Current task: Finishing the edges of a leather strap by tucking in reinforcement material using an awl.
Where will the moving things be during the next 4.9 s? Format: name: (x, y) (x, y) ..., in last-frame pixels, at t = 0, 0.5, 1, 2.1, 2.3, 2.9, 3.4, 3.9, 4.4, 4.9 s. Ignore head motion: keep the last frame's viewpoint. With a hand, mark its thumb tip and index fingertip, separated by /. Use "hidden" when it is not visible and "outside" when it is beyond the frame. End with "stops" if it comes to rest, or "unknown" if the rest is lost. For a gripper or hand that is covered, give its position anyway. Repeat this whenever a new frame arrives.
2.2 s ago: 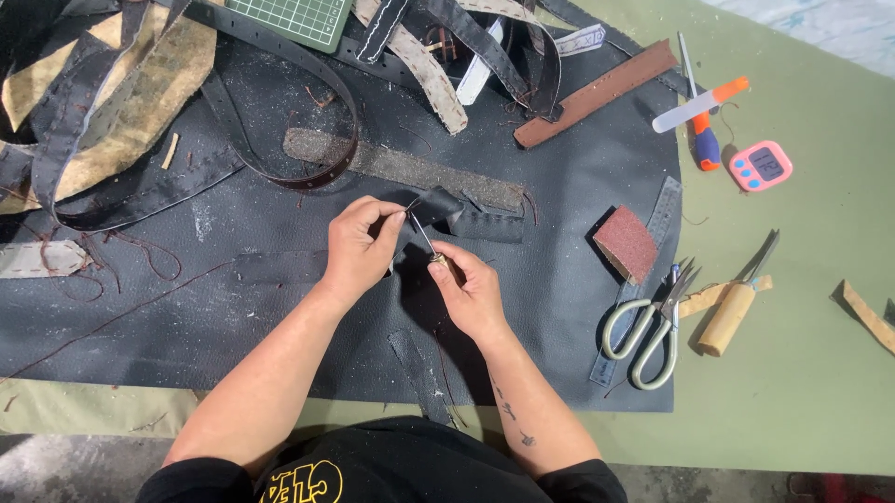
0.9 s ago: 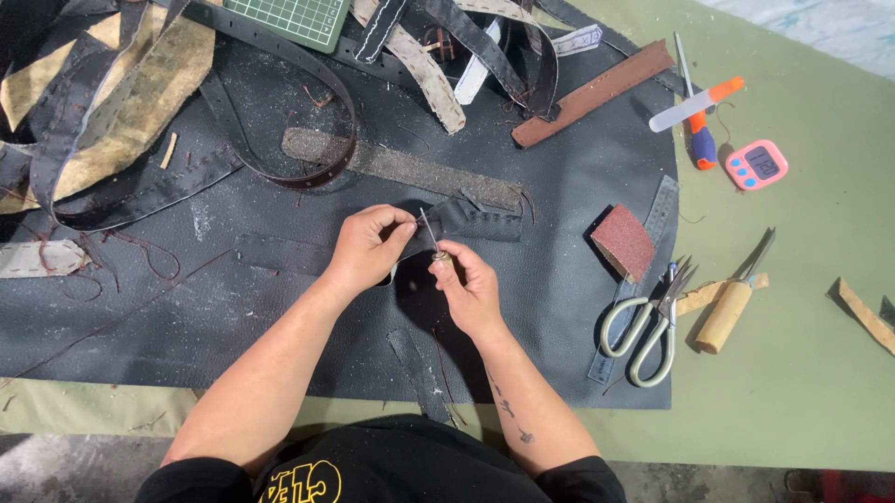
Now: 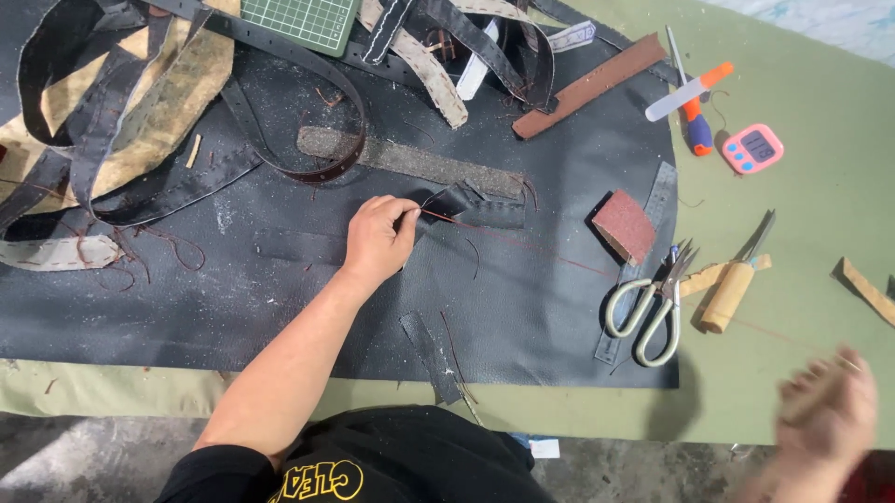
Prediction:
wooden-handled awl: (818, 390) hidden hidden (432, 259) (440, 258) (460, 255) (511, 241) (594, 202) (584, 206) (412, 257)
black leather strap with pale gray backing: (418, 218) (407, 209) (382, 200) (411, 222) (420, 229) (427, 230) (419, 235) (397, 231) (387, 222) (388, 209)
long reddish-brown thread: (601, 272) (571, 336) (518, 323) stops
left hand: (414, 210)/(417, 210) (399, 202)/(404, 204) (371, 192)/(375, 187) (396, 222)/(412, 198) (405, 221)/(422, 208) (416, 221)/(415, 221) (413, 224)/(418, 223) (398, 230)/(406, 221) (393, 223)/(405, 196) (385, 205)/(392, 199)
right hand: (837, 372)/(845, 348) (833, 480)/(823, 487) (805, 404)/(820, 335) (395, 291)/(417, 241) (410, 272)/(424, 246) (446, 256)/(439, 227) (517, 224)/(503, 189) (586, 172)/(598, 142) (563, 198)/(597, 175) (405, 264)/(404, 230)

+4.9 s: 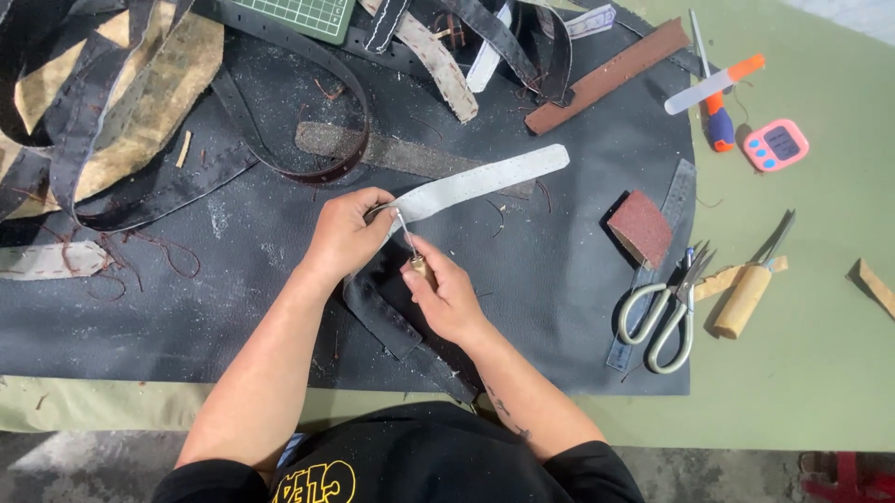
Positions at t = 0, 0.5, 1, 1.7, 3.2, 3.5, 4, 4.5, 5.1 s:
wooden-handled awl: (420, 265) (422, 266) (422, 266) (422, 267) (419, 261) (413, 257) (373, 294) (389, 292) (384, 297)
black leather strap with pale gray backing: (394, 214) (397, 218) (397, 220) (407, 220) (394, 215) (381, 211) (392, 241) (404, 237) (408, 238)
long reddish-brown thread: (544, 359) (544, 359) (544, 359) (544, 359) (544, 359) (544, 359) hidden hidden (514, 352)
left hand: (391, 210)/(398, 203) (392, 215)/(401, 205) (390, 218)/(399, 206) (399, 214)/(407, 209) (388, 204)/(395, 202) (375, 194)/(384, 191) (400, 219)/(402, 217) (406, 222)/(410, 220) (404, 222)/(410, 224)
right hand: (413, 273)/(411, 236) (417, 272)/(414, 238) (416, 272)/(411, 241) (416, 273)/(414, 241) (441, 307)/(439, 267) (577, 320)/(593, 285) (465, 239)/(465, 207) (423, 232)/(406, 217) (421, 251)/(416, 244)

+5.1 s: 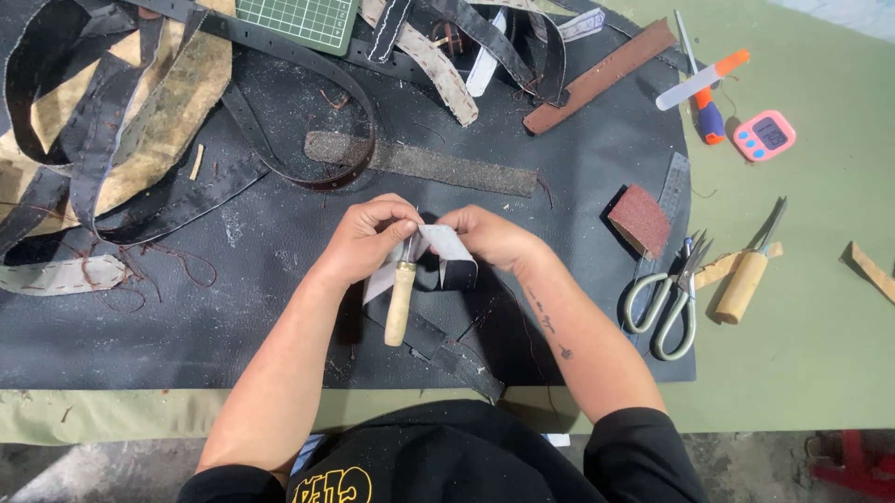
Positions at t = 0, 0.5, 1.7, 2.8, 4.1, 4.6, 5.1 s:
wooden-handled awl: (401, 293) (409, 292) (411, 265) (429, 244) (429, 244) (429, 246) (442, 287)
black leather strap with pale gray backing: (421, 236) (421, 239) (400, 215) (408, 219) (417, 218) (411, 223) (402, 230)
long reddish-brown thread: (529, 342) (471, 192) (593, 228) (607, 221) stops
left hand: (418, 220)/(423, 222) (426, 226)/(432, 226) (399, 202)/(407, 199) (415, 214)/(409, 190) (411, 213)/(410, 210) (407, 210)/(421, 206) (404, 233)/(422, 211)
right hand: (433, 249)/(427, 242) (508, 148)/(506, 155) (760, 82)/(754, 54) (425, 246)/(418, 222) (426, 247)/(420, 216) (431, 250)/(417, 222) (429, 264)/(404, 238)

